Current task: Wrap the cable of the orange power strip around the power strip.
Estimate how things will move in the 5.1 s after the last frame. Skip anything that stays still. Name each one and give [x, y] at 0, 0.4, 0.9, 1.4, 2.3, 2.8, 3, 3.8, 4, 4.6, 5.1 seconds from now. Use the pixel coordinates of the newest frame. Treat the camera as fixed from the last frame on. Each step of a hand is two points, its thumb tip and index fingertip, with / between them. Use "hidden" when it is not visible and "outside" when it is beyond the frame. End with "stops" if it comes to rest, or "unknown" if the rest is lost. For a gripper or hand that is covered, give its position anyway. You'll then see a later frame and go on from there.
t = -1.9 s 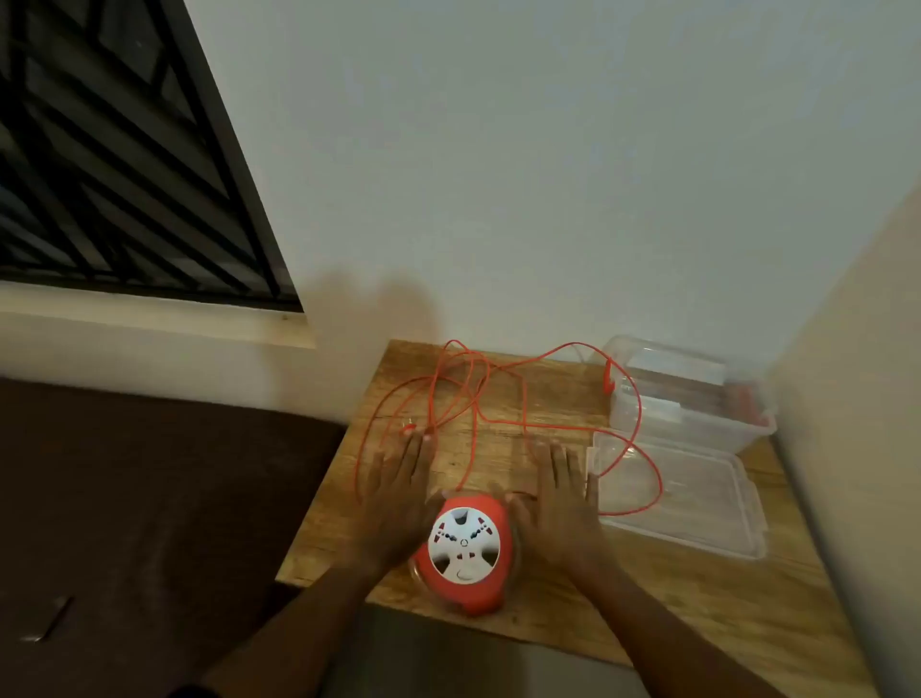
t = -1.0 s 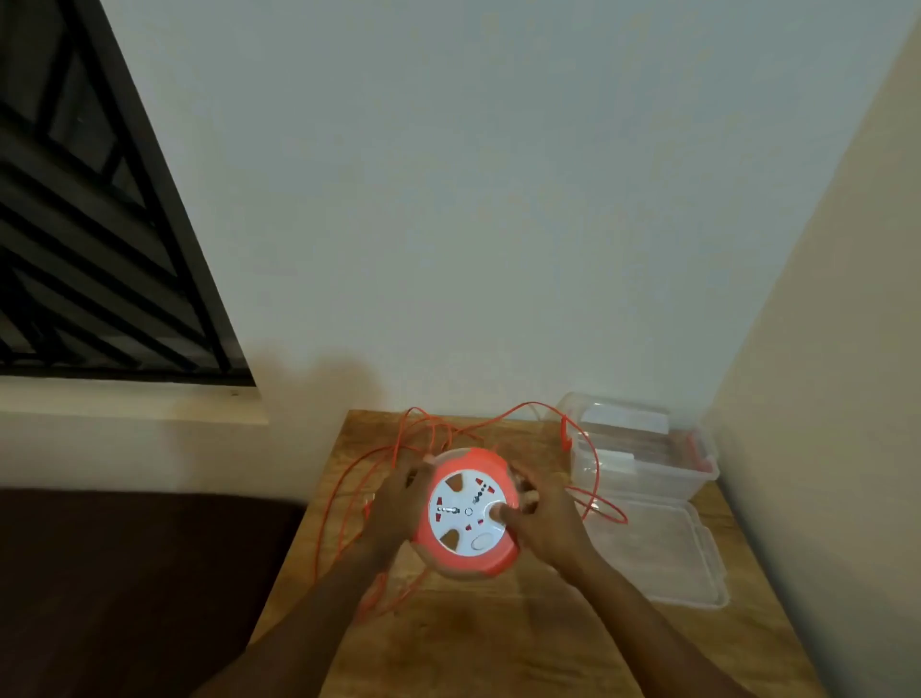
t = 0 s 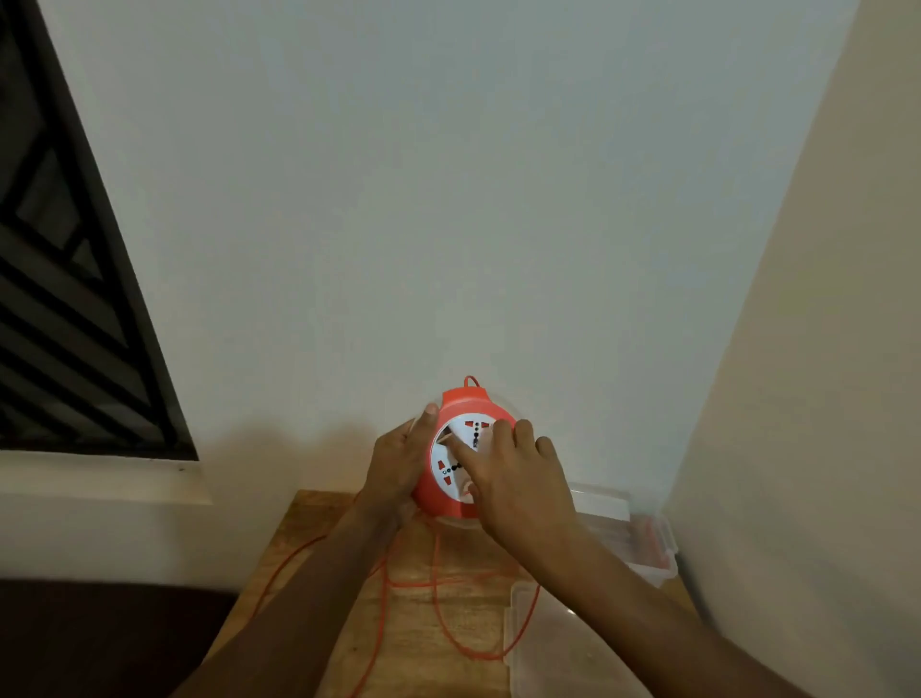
round orange power strip with cable: [468, 455] [479, 428] [426, 434] [424, 429] [446, 405] [439, 419] [435, 419] [428, 394] [428, 389] [437, 397] [445, 381]
left hand: [432, 410]/[448, 419] [431, 389]/[448, 393] [391, 400]/[409, 403] [397, 380]/[415, 387] [406, 363]/[422, 371] [407, 373]/[422, 378] [407, 371]/[422, 377] [396, 350]/[412, 361] [393, 345]/[411, 356] [404, 352]/[421, 357] [417, 335]/[431, 341]
right hand: [469, 493]/[456, 429] [451, 451]/[465, 392] [413, 460]/[436, 450] [448, 456]/[408, 431] [418, 418]/[479, 383] [461, 469]/[435, 434] [449, 466]/[423, 431] [432, 404]/[459, 364] [436, 417]/[443, 369] [448, 443]/[432, 378] [435, 392]/[475, 378]

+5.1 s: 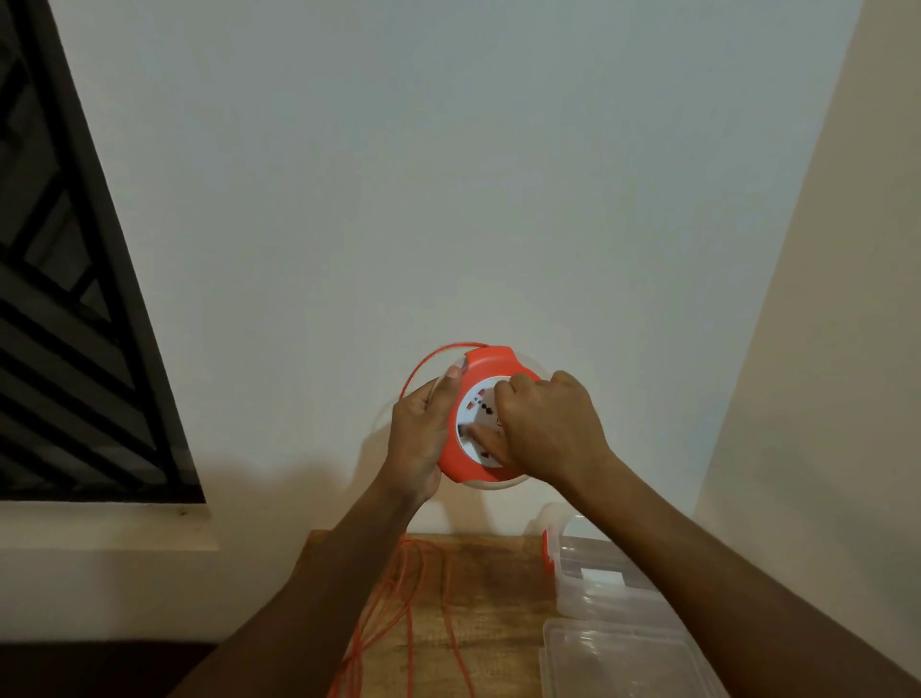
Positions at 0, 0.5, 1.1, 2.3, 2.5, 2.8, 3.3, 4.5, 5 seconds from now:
round orange power strip with cable: [491, 417] [491, 417] [492, 428] [498, 435] [502, 426] [508, 419] [501, 423] [491, 406] [505, 425]
left hand: [455, 370]/[465, 376] [451, 373]/[464, 379] [457, 378]/[472, 381] [472, 380]/[487, 387] [471, 374]/[480, 380] [475, 369]/[482, 381] [467, 374]/[473, 380] [446, 362]/[464, 367] [466, 380]/[480, 381]
right hand: [473, 427]/[512, 412] [494, 442]/[489, 404] [484, 448]/[473, 405] [485, 453]/[487, 400] [482, 414]/[513, 391] [507, 383]/[535, 365] [511, 467]/[487, 402] [533, 411]/[544, 390] [490, 452]/[481, 394]

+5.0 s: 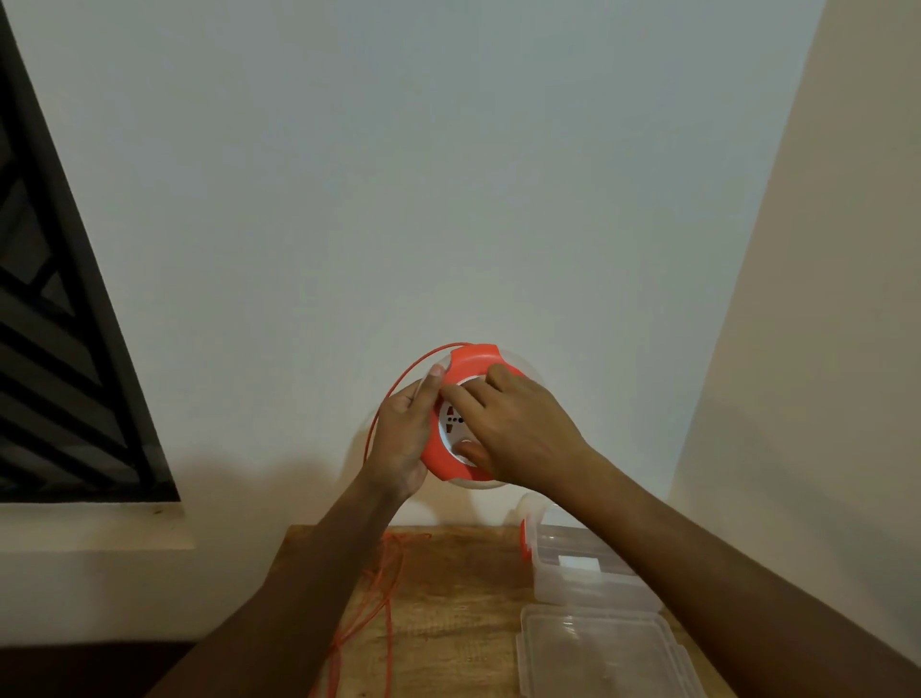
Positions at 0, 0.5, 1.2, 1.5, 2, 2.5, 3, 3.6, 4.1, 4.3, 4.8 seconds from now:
left hand: [438, 371]/[453, 372] [434, 371]/[448, 376] [443, 372]/[454, 375] [445, 371]/[454, 377] [444, 373]/[451, 373] [454, 378]/[464, 379] [443, 379]/[455, 383] [453, 376]/[465, 380] [461, 364]/[476, 372] [450, 367]/[463, 370] [454, 366]/[465, 370]
right hand: [463, 443]/[454, 385] [473, 379]/[507, 370] [463, 433]/[478, 385] [477, 389]/[504, 373] [484, 460]/[468, 406] [468, 423]/[497, 388] [484, 431]/[492, 401] [477, 448]/[479, 401] [491, 379]/[518, 353] [478, 427]/[481, 389] [460, 402]/[497, 371]

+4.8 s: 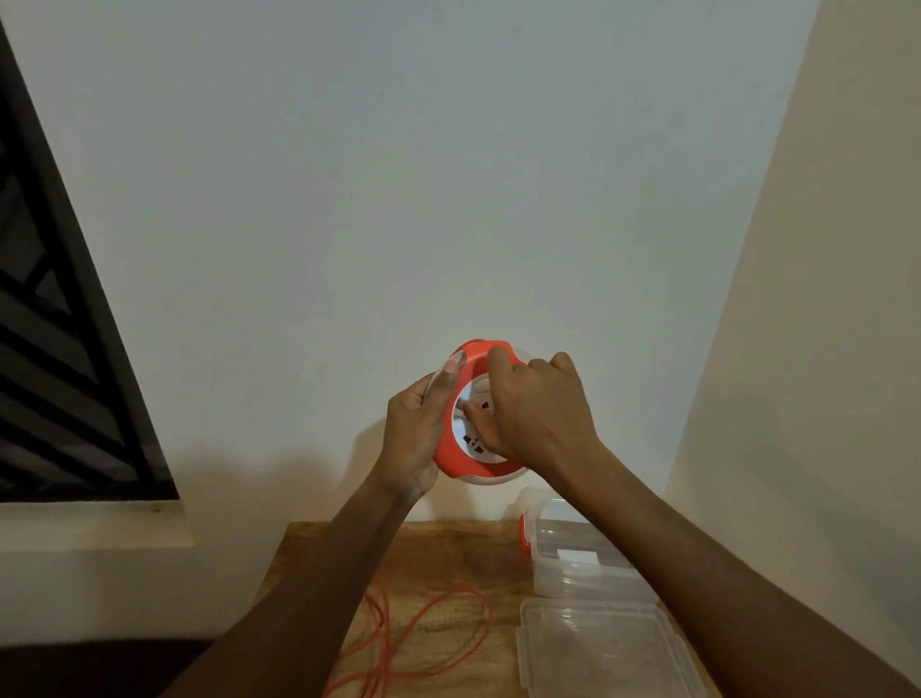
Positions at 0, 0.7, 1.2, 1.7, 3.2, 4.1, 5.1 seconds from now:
right hand: [459, 397]/[495, 367] [476, 430]/[488, 384] [497, 359]/[523, 362] [478, 416]/[491, 371] [474, 365]/[516, 338] [464, 384]/[499, 343] [455, 408]/[485, 363]

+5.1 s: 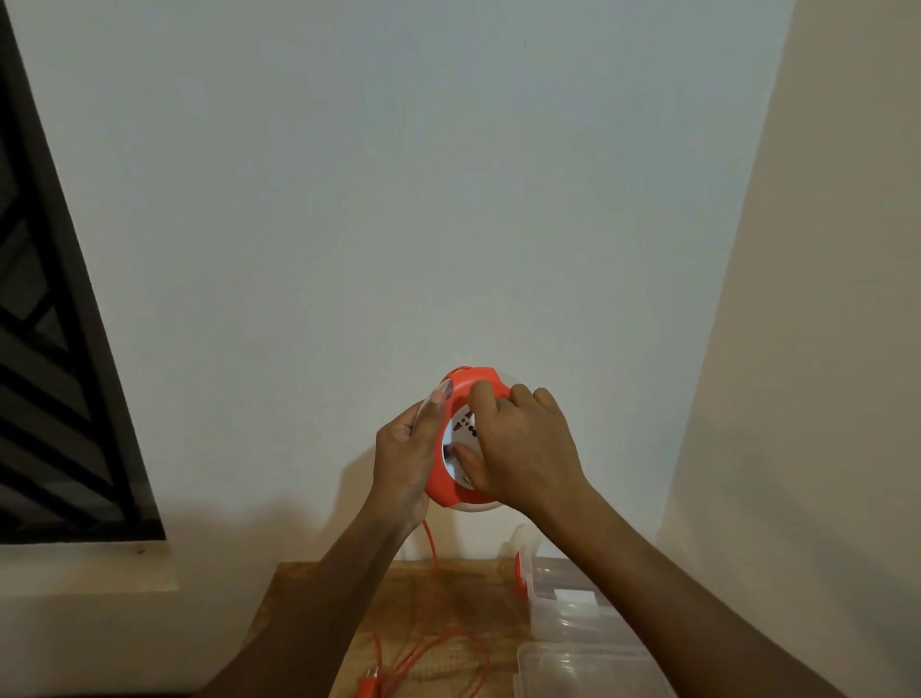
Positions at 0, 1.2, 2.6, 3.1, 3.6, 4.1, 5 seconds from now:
round orange power strip with cable: [476, 439] [470, 440] [474, 424] [456, 442] [444, 452] stops
left hand: [437, 390]/[445, 395] [431, 395]/[439, 395] [424, 381]/[439, 387] [414, 399]/[429, 405] [403, 406]/[418, 409] [405, 411]/[417, 414] [394, 417]/[413, 421]
right hand: [450, 446]/[480, 402] [496, 485]/[462, 438] [452, 423]/[486, 409] [461, 488]/[462, 456] [466, 502]/[429, 441] [435, 469]/[437, 419] [425, 480]/[458, 446]

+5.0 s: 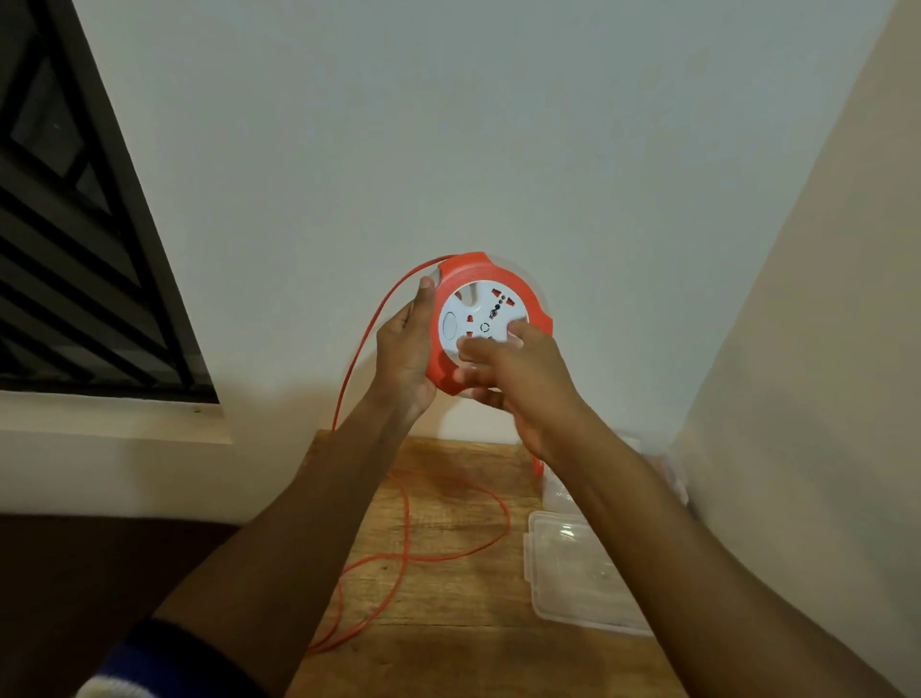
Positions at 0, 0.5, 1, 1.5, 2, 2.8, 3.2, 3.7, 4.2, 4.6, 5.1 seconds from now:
round orange power strip with cable: [484, 324] [479, 335] [472, 336] [463, 337] [469, 346] [457, 336] [457, 348] [462, 347] [469, 324] [468, 329] [457, 329]
left hand: [432, 283]/[450, 292] [432, 289]/[448, 295] [427, 293]/[440, 298] [413, 293]/[429, 300] [429, 296]/[441, 304] [408, 291]/[425, 303] [418, 299]/[430, 305] [426, 299]/[438, 306] [422, 285]/[435, 293] [418, 289]/[429, 296] [413, 287]/[428, 292]
right hand: [462, 340]/[495, 317] [485, 384]/[451, 351] [469, 365]/[461, 297] [479, 374]/[456, 339] [495, 396]/[452, 370] [456, 377]/[459, 324] [488, 394]/[440, 371] [469, 385]/[438, 323] [439, 331]/[471, 290] [455, 347]/[477, 306] [485, 368]/[437, 327]

